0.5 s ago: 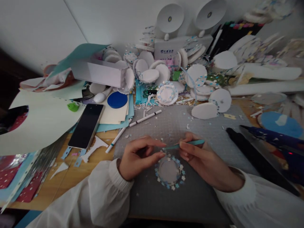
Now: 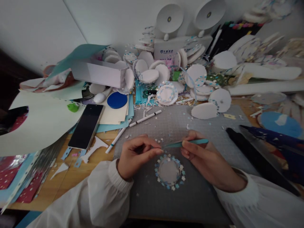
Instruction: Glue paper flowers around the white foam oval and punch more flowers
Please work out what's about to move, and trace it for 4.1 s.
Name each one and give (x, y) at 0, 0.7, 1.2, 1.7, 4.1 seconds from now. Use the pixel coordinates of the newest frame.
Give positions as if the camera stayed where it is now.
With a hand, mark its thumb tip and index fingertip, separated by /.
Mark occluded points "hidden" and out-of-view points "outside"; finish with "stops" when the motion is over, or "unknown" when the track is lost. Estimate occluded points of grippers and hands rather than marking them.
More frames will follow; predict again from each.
teal tweezers: (186, 144) (191, 149) (195, 146) (195, 154) (146, 167)
blue hot glue gun: (283, 142) (283, 142) (283, 142) (283, 142) outside
tiny blue paper flower: (162, 149) (163, 151) (162, 149) (165, 154) (159, 140)
left hand: (163, 151)/(162, 148) (164, 156)/(164, 150) (161, 148)/(161, 149) (163, 156)/(164, 156) (160, 149)/(149, 161)
right hand: (184, 142)/(190, 143) (181, 149)/(189, 149) (185, 146)/(195, 147) (185, 157)/(195, 154) (267, 143)/(292, 155)

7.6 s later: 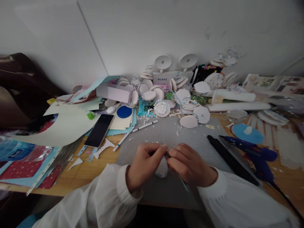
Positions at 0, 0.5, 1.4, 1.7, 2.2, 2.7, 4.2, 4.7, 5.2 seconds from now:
teal tweezers: (178, 172) (187, 148) (180, 153) (180, 154) (180, 155) (179, 151) (179, 147) (199, 127) (186, 132)
white foam oval with blue and white paper flowers: (161, 168) (162, 162) (162, 162) (162, 162) (161, 161) (161, 159) (162, 161) stops
tiny blue paper flower: (156, 144) (163, 146) (157, 152) (157, 152) (157, 153) (157, 152) (157, 158) hidden hidden
left hand: (167, 148)/(164, 162) (171, 176)/(165, 151) (170, 174)/(164, 148) (170, 174)/(164, 147) (169, 172)/(164, 147) (169, 173)/(165, 144) (168, 176)/(166, 148) (167, 181)/(168, 149) (163, 180)/(164, 143)
right hand: (170, 158)/(170, 168) (180, 144)/(188, 147) (172, 152)/(177, 152) (171, 155)/(176, 153) (171, 155)/(175, 153) (172, 150)/(176, 150) (173, 145)/(180, 148) (197, 125)/(199, 124) (179, 133)/(187, 132)

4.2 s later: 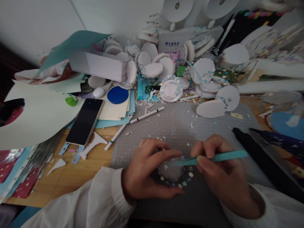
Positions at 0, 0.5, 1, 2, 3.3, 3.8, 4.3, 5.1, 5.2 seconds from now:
teal tweezers: (208, 159) (257, 127) (219, 132) (195, 151) (203, 142) (194, 143) (187, 145) (198, 136) (197, 136)
white foam oval with blue and white paper flowers: (173, 170) (173, 172) (172, 171) (170, 183) stops
left hand: (185, 197)/(181, 154) (183, 206)/(185, 157) (177, 202)/(180, 149) (133, 127)/(128, 147) (143, 137)/(143, 153) (145, 138)/(152, 147) (146, 137)/(154, 143) stops
right hand: (197, 154)/(209, 160) (254, 123)/(255, 121) (206, 132)/(220, 131) (180, 152)/(190, 156) (191, 142)/(201, 146) (185, 142)/(193, 147) (181, 145)/(187, 148) (189, 134)/(197, 138) (187, 135)/(194, 137)

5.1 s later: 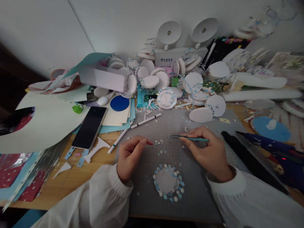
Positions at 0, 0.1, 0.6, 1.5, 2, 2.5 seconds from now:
teal tweezers: (190, 138) (189, 138) (193, 137) (162, 138) (182, 138) (183, 145)
tiny blue paper flower: hidden hidden hidden hidden (157, 142) (162, 149)
left hand: (146, 140)/(153, 145) (145, 139)/(152, 145) (145, 139)/(152, 144) (125, 130)/(137, 136) (152, 142)/(155, 143) (159, 151)/(161, 150)
right hand: (182, 137)/(189, 140) (181, 137)/(187, 139) (186, 136)/(195, 138) (157, 137)/(164, 140) (183, 138)/(192, 140) (181, 145)/(190, 146)

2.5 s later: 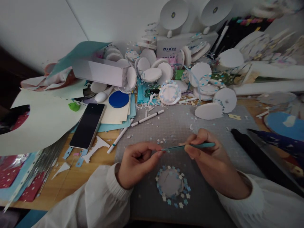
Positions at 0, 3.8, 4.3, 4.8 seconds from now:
teal tweezers: (190, 146) outside (137, 207) (148, 168)
blue hot glue gun: (285, 144) (285, 144) (299, 142) outside
tiny blue paper flower: (166, 151) (162, 164) (143, 159) (162, 139)
left hand: (162, 153)/(164, 151) (179, 200)/(174, 223) (148, 177)/(141, 195) (162, 151)/(153, 164)

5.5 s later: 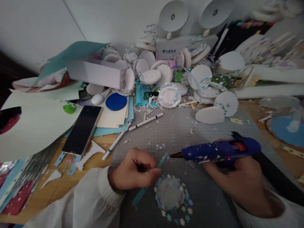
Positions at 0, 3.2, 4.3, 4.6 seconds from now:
teal tweezers: (149, 181) (162, 220) (216, 153) (206, 151)
blue hot glue gun: (221, 152) outside stops
white foam oval with blue and white paper flowers: (172, 196) (172, 196) (174, 192) (172, 183)
tiny blue paper flower: (166, 156) hidden (179, 157) (180, 169)
left hand: (164, 170)/(144, 179) (163, 172)/(153, 213) (166, 190)/(167, 193) (167, 175)/(171, 179)
right hand: (207, 154)/(215, 164) (279, 191)/(299, 200) (205, 155)/(203, 156) (201, 151)/(199, 155)

